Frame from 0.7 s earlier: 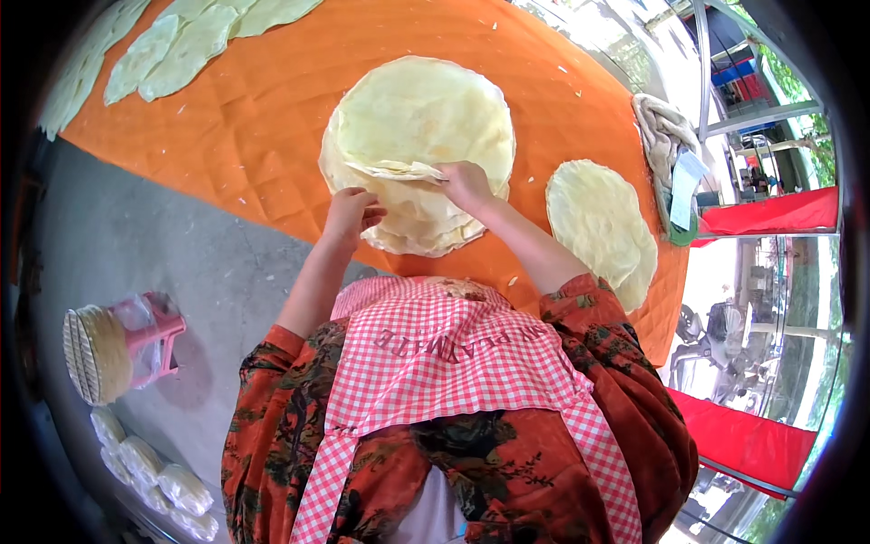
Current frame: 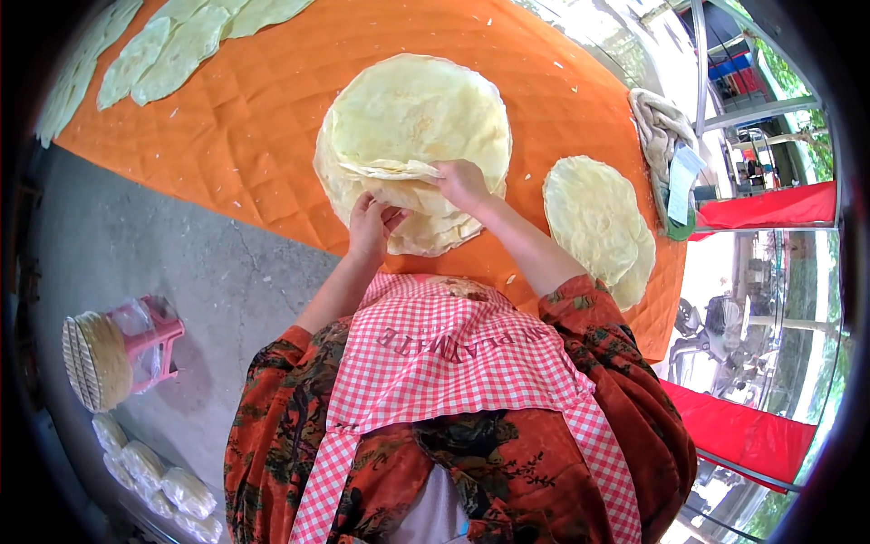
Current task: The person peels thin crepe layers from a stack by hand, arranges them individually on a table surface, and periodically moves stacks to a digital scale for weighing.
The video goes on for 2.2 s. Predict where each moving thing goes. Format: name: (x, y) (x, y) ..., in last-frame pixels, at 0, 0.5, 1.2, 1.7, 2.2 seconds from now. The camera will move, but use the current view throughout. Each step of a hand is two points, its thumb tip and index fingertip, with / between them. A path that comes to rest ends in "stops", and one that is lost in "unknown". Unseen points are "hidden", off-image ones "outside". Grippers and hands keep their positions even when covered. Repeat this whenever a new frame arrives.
bunch of thin round crepes: (416, 122) (415, 120) (414, 130) (414, 128) (519, 9)
left hand: (386, 202)/(387, 186) (395, 208)/(383, 188) (395, 202)/(389, 192) (396, 201)/(386, 190) (413, 197)/(404, 184)
right hand: (437, 177)/(426, 173) (444, 169)/(432, 165) (420, 204)/(417, 188) (416, 198)/(414, 182) outside

